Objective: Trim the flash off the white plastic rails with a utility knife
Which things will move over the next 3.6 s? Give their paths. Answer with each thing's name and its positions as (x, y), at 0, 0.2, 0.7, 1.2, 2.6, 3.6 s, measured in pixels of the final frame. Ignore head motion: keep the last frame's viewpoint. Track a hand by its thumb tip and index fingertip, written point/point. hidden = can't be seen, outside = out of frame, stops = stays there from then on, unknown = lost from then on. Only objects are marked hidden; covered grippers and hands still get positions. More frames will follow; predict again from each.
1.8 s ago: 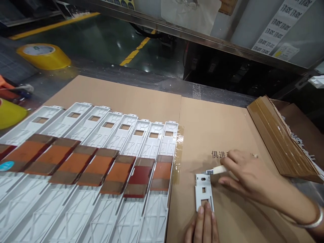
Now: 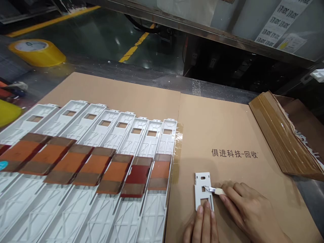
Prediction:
utility knife with cream handle: (218, 191) (218, 190) (218, 190) (218, 187) (218, 187) (221, 169)
right hand: (226, 194)/(221, 192) (226, 194)/(221, 190) (225, 192)/(219, 188) (223, 188)/(223, 188) (225, 189)/(219, 187) (222, 168)/(229, 169)

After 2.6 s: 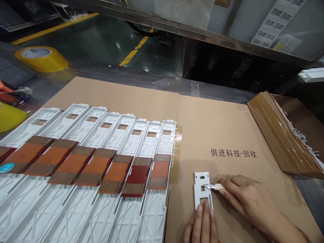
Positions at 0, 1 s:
utility knife with cream handle: (217, 186) (219, 168)
right hand: (223, 188)/(218, 186) (220, 167)/(227, 168)

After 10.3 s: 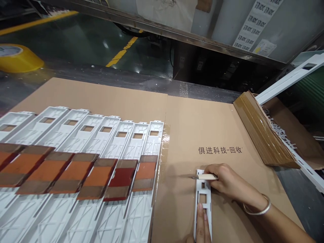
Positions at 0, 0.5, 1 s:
utility knife with cream handle: (206, 177) (218, 163) (229, 169)
right hand: (215, 182)/(208, 185) (210, 167)/(213, 174) (235, 177)/(230, 170)

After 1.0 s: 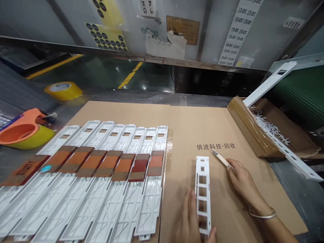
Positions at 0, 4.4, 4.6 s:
utility knife with cream handle: (223, 160) (261, 186) (228, 166)
white plastic rail with one square window: (268, 84) (216, 165) (199, 189)
right hand: (228, 166)/(224, 161) (231, 218)/(220, 175) (233, 168)/(223, 157)

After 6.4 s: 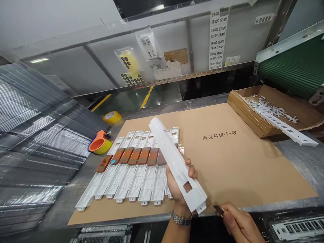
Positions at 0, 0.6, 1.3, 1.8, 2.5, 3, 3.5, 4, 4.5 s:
utility knife with cream handle: hidden (214, 212) (213, 215) (228, 203) (221, 196) (227, 191) (221, 198) stops
white plastic rail with one square window: (175, 162) (175, 163) (177, 163) (174, 162) (163, 167) (164, 168) (164, 168) stops
left hand: (170, 163)/(181, 153) (173, 165)/(181, 161) (174, 165)/(180, 155) (173, 165)/(185, 155) (179, 166)/(186, 167) stops

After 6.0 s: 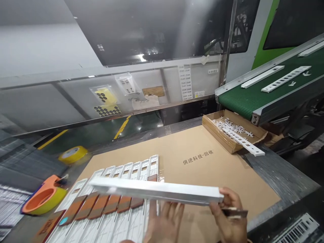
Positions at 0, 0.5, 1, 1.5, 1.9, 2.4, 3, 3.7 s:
utility knife with cream handle: (234, 213) (209, 229) (199, 235) (200, 237) outside (199, 236) (200, 221) (201, 220)
white plastic rail with one square window: (158, 190) (158, 192) (160, 191) (161, 192) (159, 189) (142, 198) (134, 202) (132, 204)
right hand: (215, 202)/(217, 192) (210, 228)/outside (202, 234)/outside (202, 234)/outside outside unknown

